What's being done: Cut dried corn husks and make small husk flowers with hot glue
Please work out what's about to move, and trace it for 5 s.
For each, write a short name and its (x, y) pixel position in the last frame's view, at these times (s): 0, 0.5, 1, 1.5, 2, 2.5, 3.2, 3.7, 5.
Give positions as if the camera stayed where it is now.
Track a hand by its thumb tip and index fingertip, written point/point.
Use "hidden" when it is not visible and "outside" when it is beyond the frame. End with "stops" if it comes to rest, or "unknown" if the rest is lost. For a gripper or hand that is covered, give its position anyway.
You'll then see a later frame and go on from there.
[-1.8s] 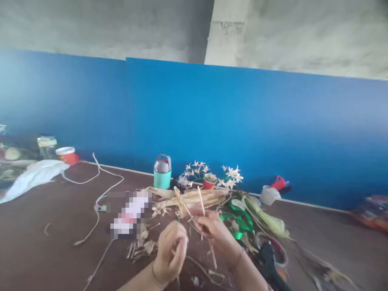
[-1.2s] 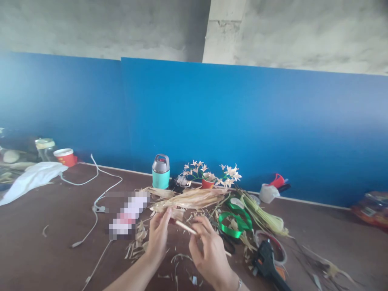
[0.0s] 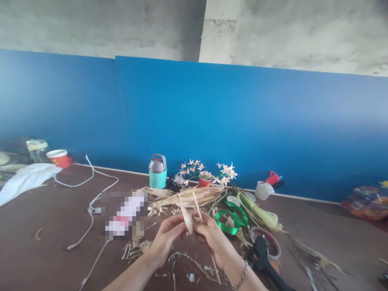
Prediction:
thin wooden stick: (207, 238) (204, 241) (204, 242) (210, 242) (199, 258) stops
dried corn husk: (186, 217) (180, 210) (184, 211) (177, 205) (166, 200) (167, 200) (184, 212) (175, 204) (173, 203)
black-handled scissors: (218, 229) (218, 229) (218, 229) (218, 229) (218, 229) (218, 224) (220, 229) (211, 234) (184, 231)
left hand: (186, 224)/(190, 220) (184, 218)/(178, 225) (184, 220)/(180, 226) (179, 215)/(175, 219) (172, 211)/(169, 212) (172, 210)/(170, 213) (187, 222)/(184, 225) (179, 213)/(175, 219) (178, 213)/(175, 220)
right hand: (191, 225)/(190, 217) (194, 228)/(192, 221) (187, 226)/(191, 228) (196, 215)/(193, 225) (221, 237)/(211, 234) (229, 231)/(223, 229) (234, 236)/(224, 229) (207, 235)/(208, 232) (176, 241)/(182, 234)

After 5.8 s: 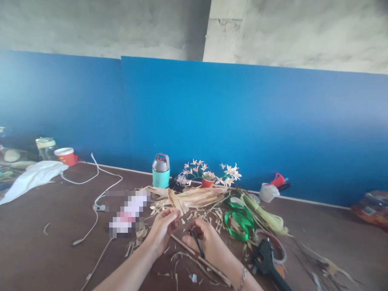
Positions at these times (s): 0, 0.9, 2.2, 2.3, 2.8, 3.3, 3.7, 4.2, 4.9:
black-handled scissors: (194, 236) (198, 233) (199, 236) (199, 237) (199, 231) (200, 233) (200, 231) (199, 230) (194, 229)
right hand: (182, 241)/(186, 236) (195, 244)/(196, 237) (193, 247)/(194, 239) (194, 246)/(196, 239) (194, 240)/(196, 239) (197, 243)/(197, 238) (196, 237)/(196, 238) (199, 236)/(197, 237) (196, 236)/(194, 237)

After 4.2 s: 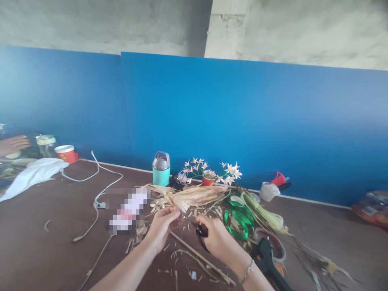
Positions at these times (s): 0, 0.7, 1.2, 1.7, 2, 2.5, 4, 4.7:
dried corn husk: (178, 203) (179, 205) (179, 205) (174, 200) (175, 201) (183, 210) (172, 205) (159, 196)
black-handled scissors: (199, 228) (194, 227) (194, 226) (198, 233) (206, 226) (201, 216) (208, 209) (208, 211)
left hand: (182, 211)/(178, 215) (184, 213)/(180, 217) (183, 214)/(179, 216) (179, 211)/(176, 213) (179, 210)/(177, 212) (191, 219)/(185, 226) (180, 214)/(177, 217) (163, 201)/(164, 202)
right hand: (199, 234)/(196, 234) (196, 234)/(193, 234) (195, 234)/(193, 234) (197, 245)/(194, 236) (200, 232)/(200, 228) (191, 221)/(196, 213) (199, 217)/(202, 209) (201, 216)/(202, 209)

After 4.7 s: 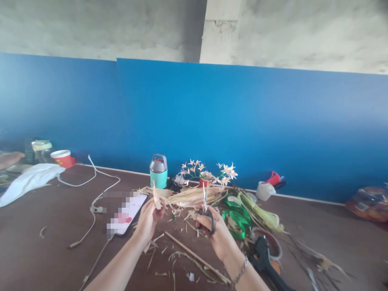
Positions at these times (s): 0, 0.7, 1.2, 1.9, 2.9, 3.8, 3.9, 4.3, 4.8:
dried corn husk: (156, 199) (151, 205) (151, 205) (151, 205) (151, 205) (151, 192) (151, 191) (177, 199) (173, 202)
black-handled scissors: (205, 212) (206, 211) (199, 218) (190, 225) (162, 214) (164, 189) (164, 187) (189, 195) (187, 233)
small corn husk cutting: hidden hidden (187, 219) (180, 211) hidden (170, 212) (169, 210) (169, 201) (182, 212)
left hand: (161, 203)/(161, 204) (165, 215)/(169, 202) (188, 221)/(184, 227) (179, 214)/(177, 220) (194, 262)/(197, 264) (164, 217)/(168, 218) (165, 214)/(167, 215) (170, 206)/(169, 208) (181, 216)/(180, 223)
right hand: (197, 217)/(199, 210) (198, 216)/(198, 209) (187, 225)/(192, 215) (182, 231)/(185, 224) (152, 215)/(159, 219) unknown

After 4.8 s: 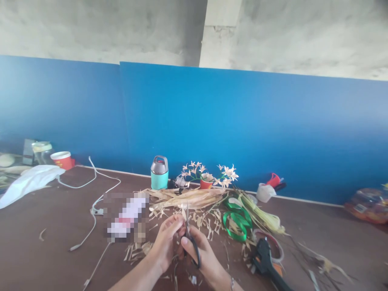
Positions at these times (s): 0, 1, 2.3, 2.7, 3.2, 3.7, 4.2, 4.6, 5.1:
black-handled scissors: (189, 234) (189, 235) (201, 223) (188, 235) stops
small corn husk cutting: (184, 213) (184, 215) (189, 223) (182, 215) stops
left hand: (183, 217)/(182, 225) (185, 219)/(181, 226) (190, 228)/(187, 235) (183, 220)/(180, 226) (185, 222)/(180, 228) (186, 222)/(180, 228) (186, 222)/(180, 228) (186, 223)/(179, 227) (184, 223)/(177, 225)
right hand: (184, 239)/(183, 240) (181, 241)/(183, 240) (190, 227)/(195, 219) (180, 239)/(181, 240) (181, 239)/(181, 238) (182, 238)/(183, 239) (181, 240)/(183, 240) stops

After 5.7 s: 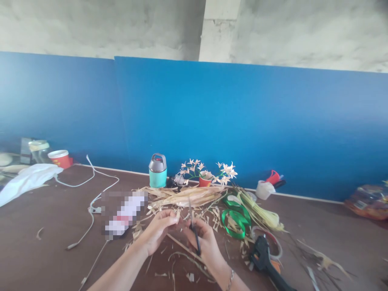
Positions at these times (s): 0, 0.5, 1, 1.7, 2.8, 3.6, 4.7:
black-handled scissors: (193, 227) (198, 222) (200, 221) (191, 230) (188, 235) stops
small corn husk cutting: (178, 214) (186, 226) (187, 224) (183, 214) (181, 214) stops
left hand: (180, 221)/(175, 224) (187, 231)/(187, 237) (191, 227)/(185, 233) (181, 216)/(178, 220) (183, 220)/(180, 221) stops
right hand: (183, 231)/(187, 228) (187, 229)/(193, 219) (187, 225)/(194, 216) (180, 232)/(182, 231) (178, 240)/(181, 239) stops

